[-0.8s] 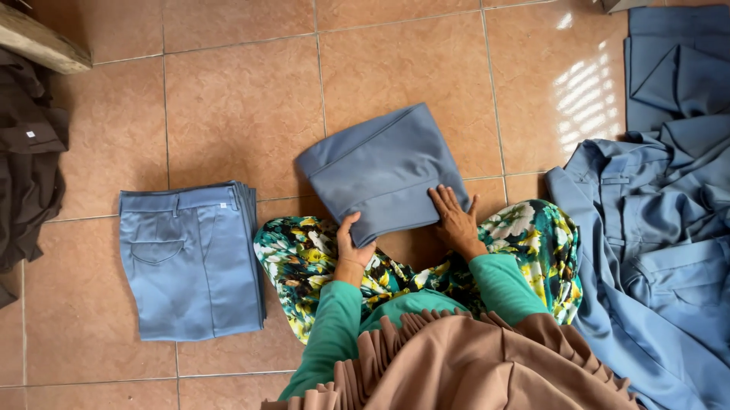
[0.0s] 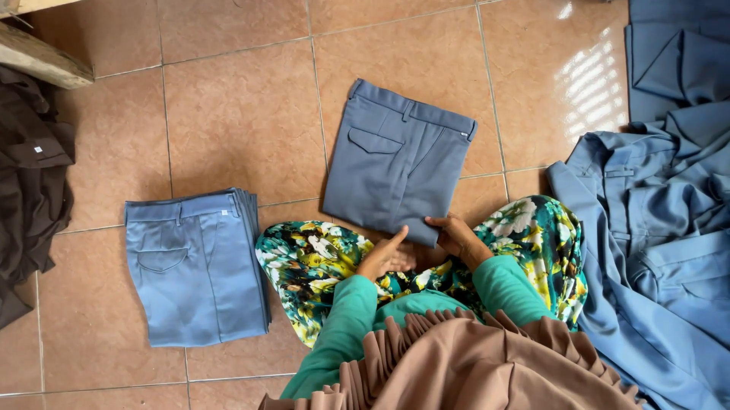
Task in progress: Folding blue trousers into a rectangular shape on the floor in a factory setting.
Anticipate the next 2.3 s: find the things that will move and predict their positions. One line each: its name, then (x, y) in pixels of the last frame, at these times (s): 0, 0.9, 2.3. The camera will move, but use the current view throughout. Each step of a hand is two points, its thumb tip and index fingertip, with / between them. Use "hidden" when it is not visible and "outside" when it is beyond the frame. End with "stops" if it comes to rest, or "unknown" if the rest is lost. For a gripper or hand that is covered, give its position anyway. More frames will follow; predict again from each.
folded blue trousers: (398, 163) (367, 177) (198, 266)
left hand: (408, 225)/(407, 246) (334, 207)/(337, 198) (235, 324)/(220, 338)
right hand: (422, 217)/(427, 205) (432, 139)/(436, 145) (239, 221)/(246, 194)

